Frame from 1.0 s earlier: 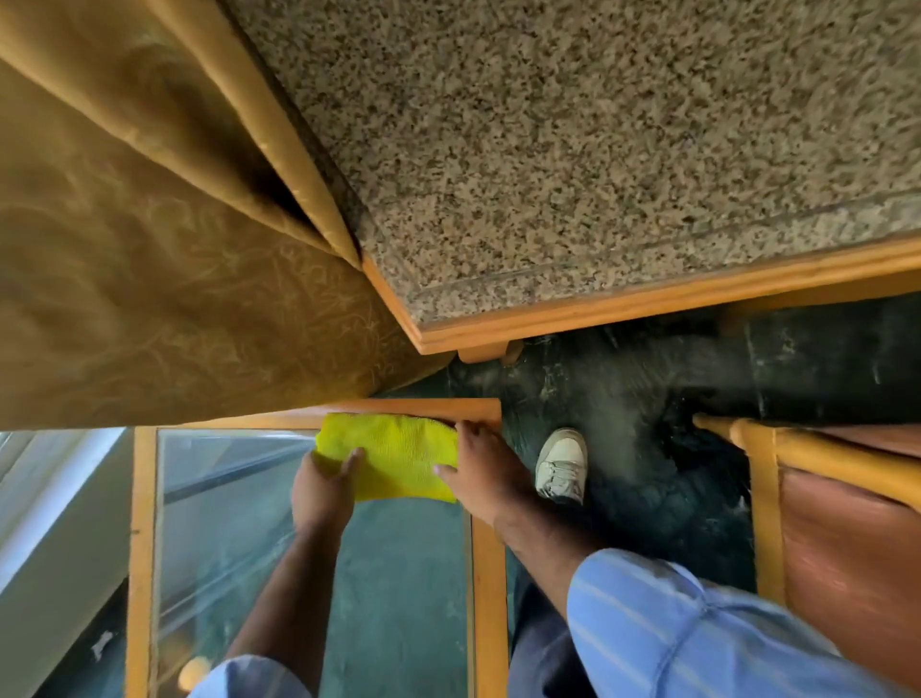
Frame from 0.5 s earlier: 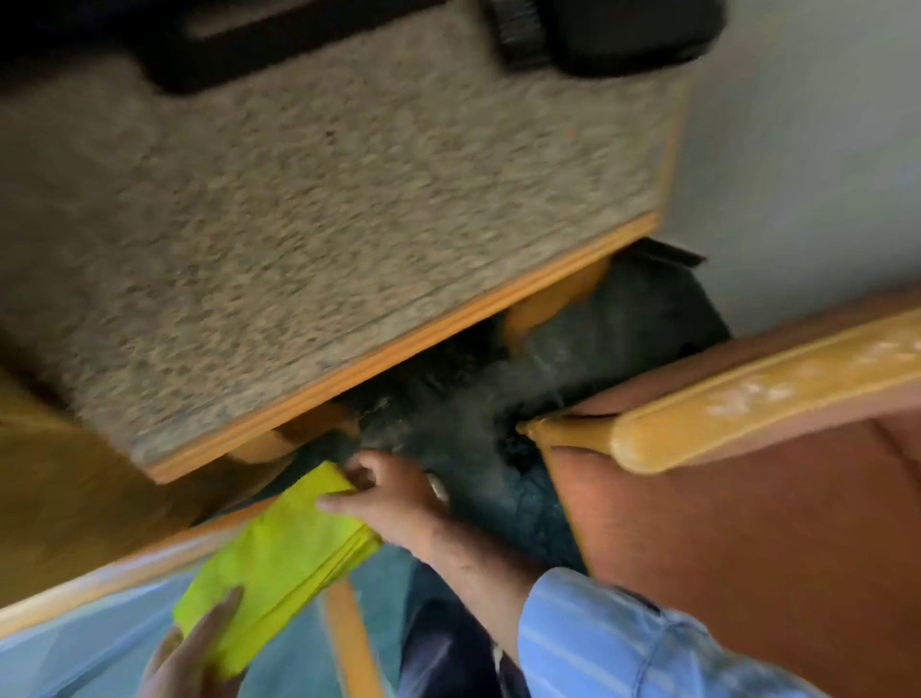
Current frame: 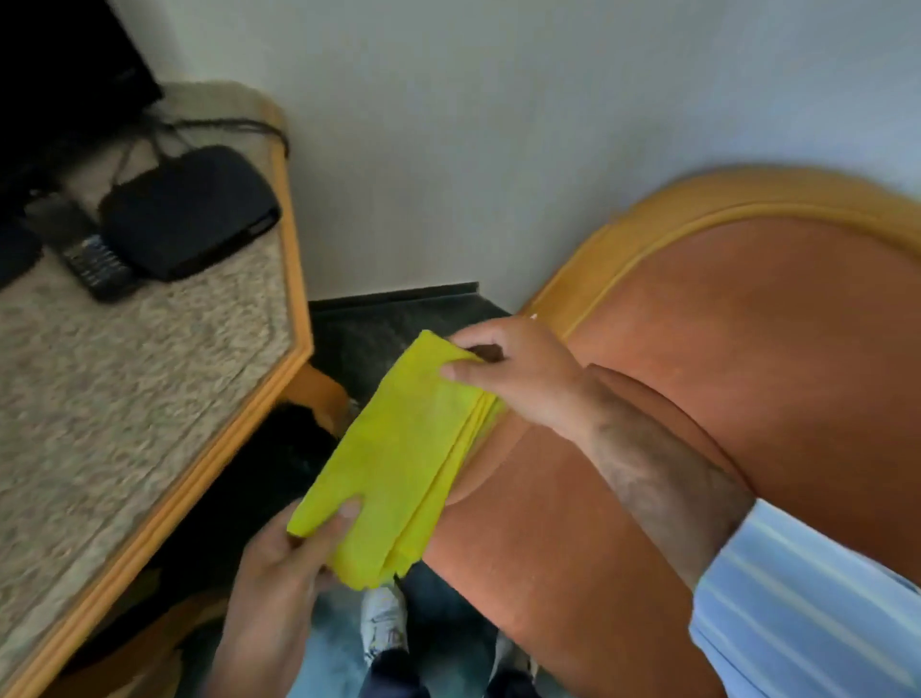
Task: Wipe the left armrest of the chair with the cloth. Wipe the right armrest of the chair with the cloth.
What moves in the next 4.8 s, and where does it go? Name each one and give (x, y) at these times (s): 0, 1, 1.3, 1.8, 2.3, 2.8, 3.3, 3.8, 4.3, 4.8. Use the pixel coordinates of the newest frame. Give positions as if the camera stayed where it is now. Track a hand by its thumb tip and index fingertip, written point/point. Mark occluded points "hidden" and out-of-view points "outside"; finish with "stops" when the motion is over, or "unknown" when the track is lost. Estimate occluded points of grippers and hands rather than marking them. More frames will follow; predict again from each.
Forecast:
yellow cloth: (399, 461) (513, 397) (560, 330) (413, 517) (558, 344) (579, 313) (462, 452) (446, 458) (637, 478) outside
left hand: (353, 510)/(359, 491) (514, 433)/(508, 375) (566, 354)/(546, 298) (421, 522)/(387, 490) (567, 342)/(548, 295) (583, 318)/(576, 271) (473, 466)/(459, 417) (470, 388)/(462, 375) (679, 400)/(626, 378) outside
right hand: (443, 374)/(439, 357) (585, 233)/(581, 221) (587, 230)/(579, 220) (586, 232)/(579, 220) (585, 231)/(578, 223) (607, 221)/(592, 214) (607, 220)/(597, 208) (440, 448)/(465, 449) (651, 522)/(626, 521) outside

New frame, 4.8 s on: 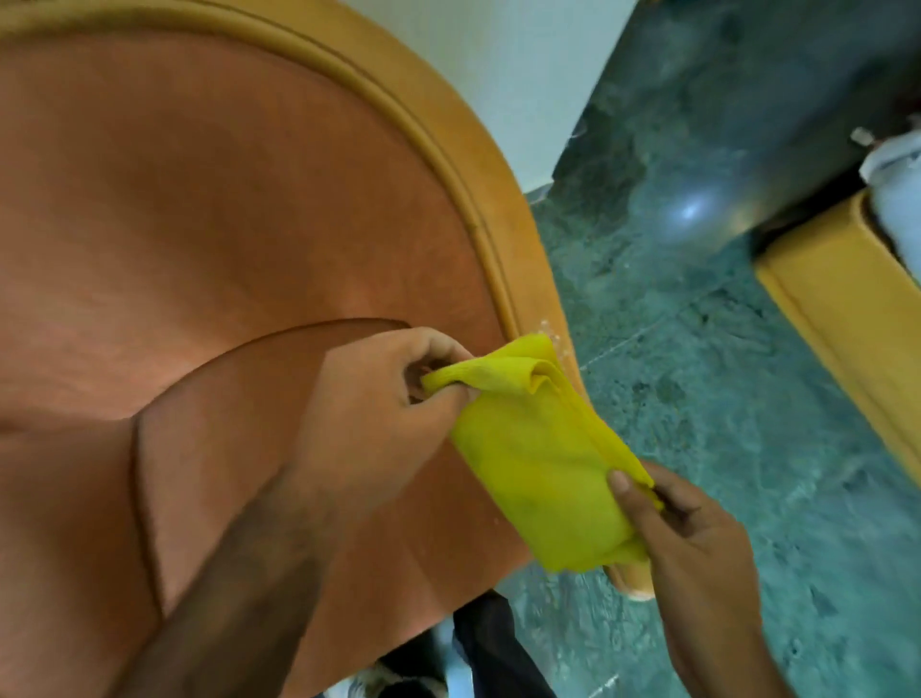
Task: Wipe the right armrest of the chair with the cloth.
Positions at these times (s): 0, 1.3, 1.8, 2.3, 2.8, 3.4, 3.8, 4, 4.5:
yellow cloth: (547, 453) (534, 298) (617, 519) (542, 310) (529, 284) (581, 438) (614, 469) (617, 433) (537, 260)
left hand: (465, 383)/(474, 369) (531, 211)/(528, 140) (531, 209)/(524, 137) (528, 204)/(525, 142) (524, 189)/(524, 146) (527, 188)/(521, 145) (578, 422)/(531, 397) (556, 393)/(543, 384) (516, 180)/(473, 178)
right hand: (616, 483)/(614, 458) (502, 306)/(563, 264) (593, 533)/(639, 482) (502, 303)/(558, 271) (495, 277)/(517, 239) (561, 460)/(574, 400) (640, 501)/(640, 485) (645, 459)/(642, 438) (560, 300)/(567, 309)

